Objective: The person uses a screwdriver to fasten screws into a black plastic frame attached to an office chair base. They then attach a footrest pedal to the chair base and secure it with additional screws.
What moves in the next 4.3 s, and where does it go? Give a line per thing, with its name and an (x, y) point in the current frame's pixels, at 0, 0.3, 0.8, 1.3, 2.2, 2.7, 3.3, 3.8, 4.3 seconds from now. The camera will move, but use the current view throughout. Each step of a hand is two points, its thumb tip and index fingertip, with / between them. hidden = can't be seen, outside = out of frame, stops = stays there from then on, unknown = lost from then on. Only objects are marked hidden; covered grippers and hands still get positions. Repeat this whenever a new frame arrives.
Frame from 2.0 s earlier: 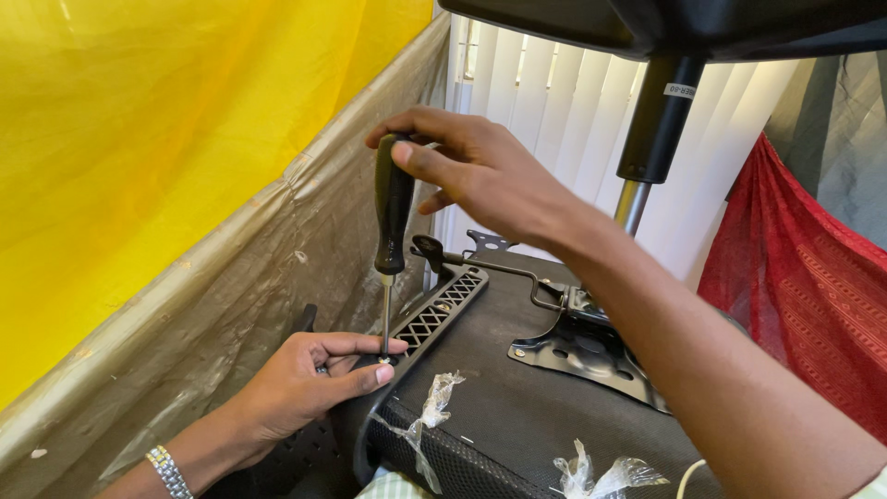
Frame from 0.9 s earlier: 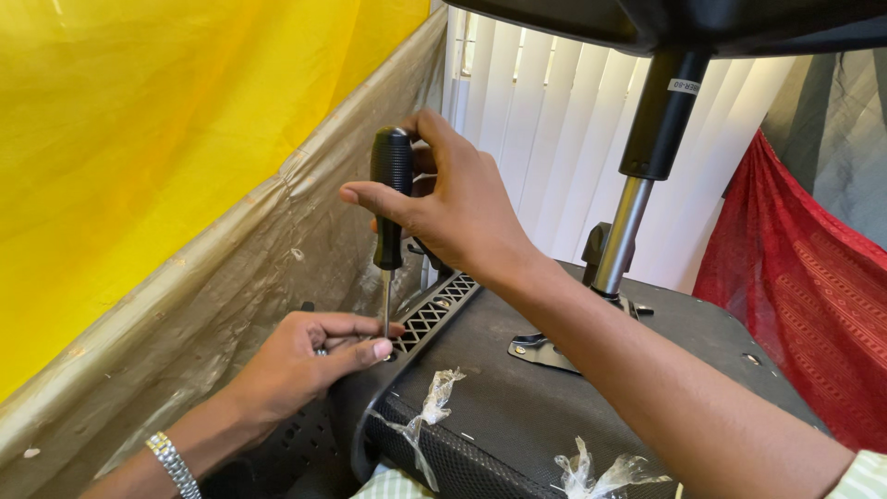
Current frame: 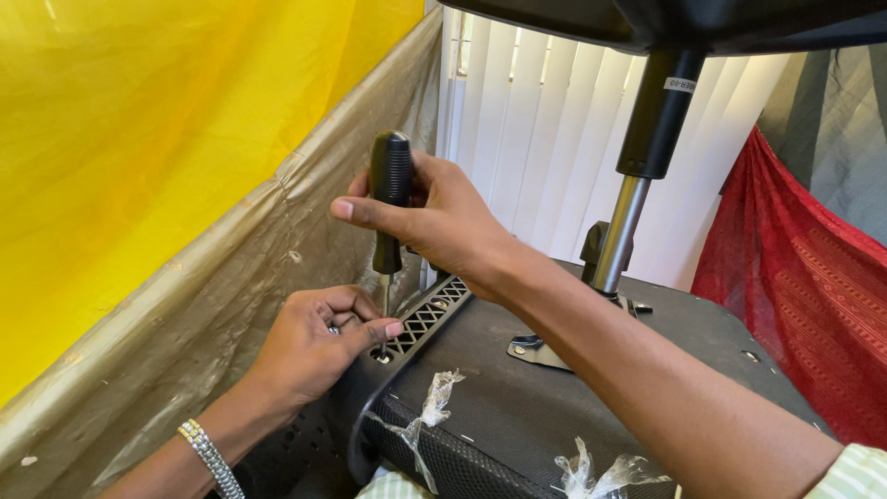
black-handled screwdriver: (388, 238) (393, 237) (383, 235) (397, 245) (389, 238) (396, 245) (387, 244) (432, 257) (519, 256)
left hand: (395, 325)/(382, 335) (389, 332)/(407, 333) (390, 334)/(384, 344) (396, 352)/(397, 344) (368, 374)/(382, 354) (396, 364)/(374, 327) (406, 361)/(363, 346) (426, 358)/(378, 328) (470, 346)/(410, 339)
right hand: (340, 215)/(364, 195) (375, 199)/(364, 173) (361, 186)/(361, 120) (365, 214)/(396, 149) (362, 197)/(342, 132) (368, 192)/(407, 187) (344, 150)/(383, 207) (460, 144)/(457, 195) (501, 271)/(525, 288)

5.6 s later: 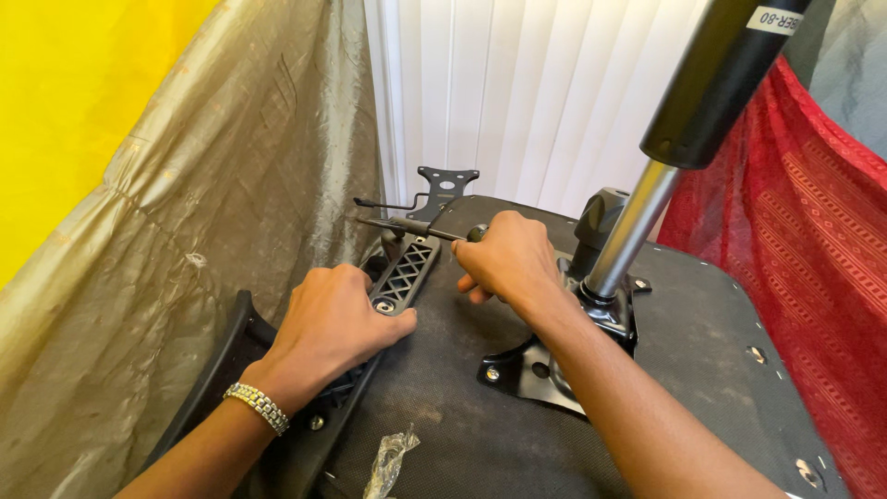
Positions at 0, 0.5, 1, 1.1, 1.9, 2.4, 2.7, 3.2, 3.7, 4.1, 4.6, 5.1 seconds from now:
black-handled screwdriver: (482, 237) (403, 272) (295, 322) (286, 329) (454, 219) (449, 219) (471, 260) (437, 285) (460, 292) (431, 285) (366, 271) (360, 276)
black plastic lattice armrest frame: (353, 360) (335, 368) (317, 384) (316, 386) (317, 383) (320, 378) (314, 377) (314, 377) (327, 375) (325, 375) (319, 377) (317, 378)
silver screw: hidden hidden hidden hidden hidden hidden (316, 270) (345, 294) (382, 287) (362, 311) (353, 318) (350, 319)
left hand: (407, 313)/(358, 318) (350, 341)/(350, 315) (342, 339)/(350, 336) (343, 337)/(353, 332) (400, 297)/(348, 296) (407, 301)/(346, 307) (277, 202)/(343, 229) (270, 235)/(366, 256) (394, 348)/(335, 323) (381, 342)/(340, 319) stops
right hand: (463, 245)/(477, 270) (399, 98)/(416, 173) (264, 106)/(311, 204) (248, 136)/(295, 225) (443, 243)/(444, 254) (438, 239)/(441, 246) (369, 225)/(371, 223) (359, 295)/(353, 284) (388, 292)/(379, 282) (373, 295)/(371, 287) (356, 306)/(361, 294) (348, 302)/(372, 284)

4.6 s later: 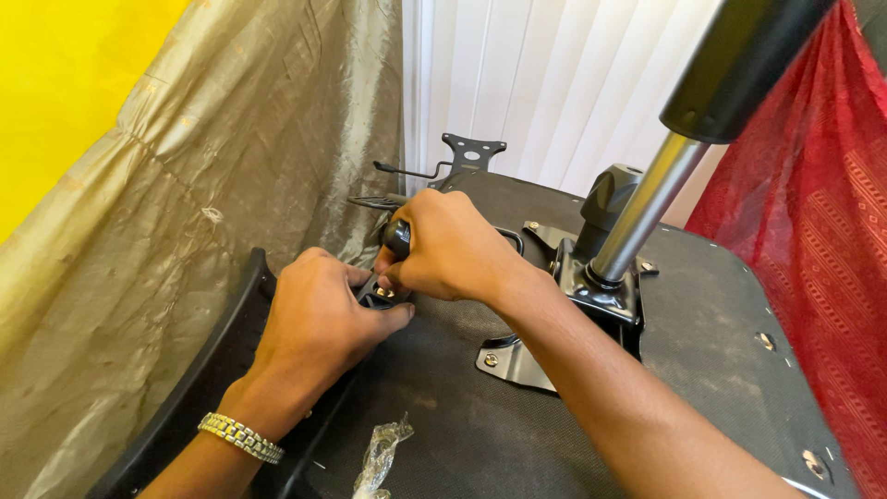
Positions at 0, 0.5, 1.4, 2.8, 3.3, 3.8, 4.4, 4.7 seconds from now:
black-handled screwdriver: (401, 241) (392, 246) (481, 266) (482, 266) (482, 275) (415, 247) (479, 274) (466, 195)
silver screw: (383, 290) (378, 289) (399, 262) (405, 273) (390, 284) stops
left hand: (405, 316)/(368, 288) (402, 315)/(364, 285) (389, 304)/(323, 319) (349, 287)/(361, 291) (363, 294)/(367, 284) (368, 296)/(373, 283) (379, 283)/(380, 267) (388, 286)/(394, 272)
right hand: (387, 277)/(392, 265) (377, 272)/(403, 255) (408, 242)/(415, 249) (412, 252)/(416, 260) (407, 259)/(404, 267) (394, 276)/(402, 278) (383, 265)/(411, 259) (440, 86)/(430, 97)

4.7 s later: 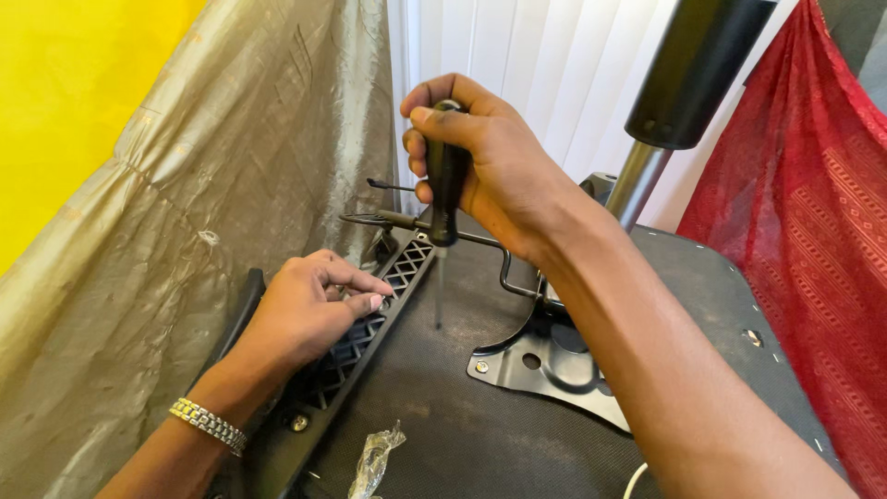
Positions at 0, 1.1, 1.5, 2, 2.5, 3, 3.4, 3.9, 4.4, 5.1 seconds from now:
black-handled screwdriver: (443, 211) (413, 193) (382, 187) (397, 189) (409, 194) (396, 190) (385, 189) (381, 190) (385, 181) (403, 183)
left hand: (380, 301)/(386, 288) (383, 304)/(381, 290) (378, 296)/(379, 291) (387, 288)/(388, 278) (387, 303)/(386, 284) (400, 320)/(350, 303) (399, 316)/(351, 303) (380, 294)/(368, 291) (392, 298)/(385, 279) (381, 305)/(385, 293)
right hand: (411, 113)/(404, 123) (401, 82)/(399, 88) (367, 149)/(366, 57) (359, 158)/(388, 60) (372, 140)/(414, 90) (375, 140)/(384, 67) (366, 151)/(368, 65) (328, 146)/(370, 72) (350, 79)/(354, 72) (378, 45)/(381, 97)

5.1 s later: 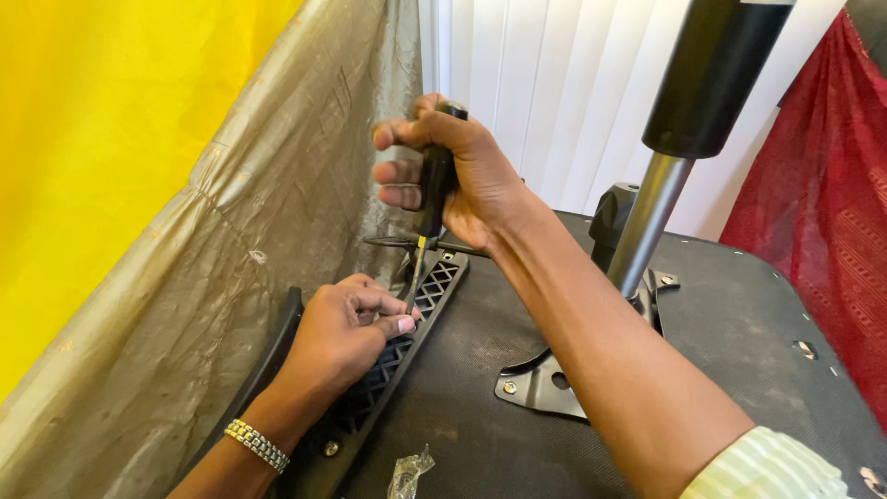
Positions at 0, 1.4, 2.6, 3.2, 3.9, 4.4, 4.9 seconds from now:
black-handled screwdriver: (431, 208) (418, 212) (408, 201) (380, 212) (397, 189) (400, 209) (400, 191)
black plastic lattice armrest frame: (373, 378) (356, 382) (360, 388) (360, 383) (356, 380) (354, 387) (359, 375)
left hand: (409, 323)/(413, 311) (441, 349)/(378, 341) (409, 344)/(397, 376) (415, 337)/(401, 368) (411, 334)/(402, 366) (412, 342)/(398, 372) (412, 333)/(406, 365)
right hand: (408, 87)/(409, 132) (379, 197)/(428, 158) (388, 149)/(407, 164) (315, 87)/(374, 142) (367, 62)/(360, 102) (380, 66)/(390, 131) (387, 67)/(348, 90)

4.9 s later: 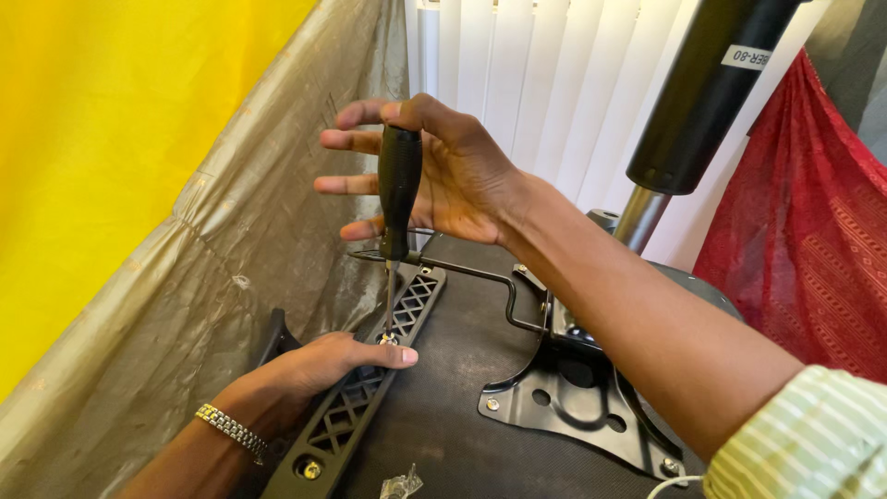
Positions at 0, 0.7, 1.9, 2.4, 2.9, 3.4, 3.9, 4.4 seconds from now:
black-handled screwdriver: (396, 222) (399, 238) (393, 229) (390, 233) (410, 232) (407, 238) (388, 234) (402, 235)
left hand: (406, 358)/(399, 389) (409, 360)/(401, 395) (398, 321)/(387, 312) (390, 322)/(395, 318) (391, 332)/(390, 319) (386, 329)/(396, 320) (388, 325)/(393, 316) (390, 326)/(391, 314)
right hand: (386, 103)/(345, 122) (396, 121)/(387, 186) (370, 198)/(422, 174) (359, 129)/(379, 181) (373, 118)/(394, 202) (368, 125)/(396, 204) (361, 119)/(398, 198) (355, 122)/(379, 206)

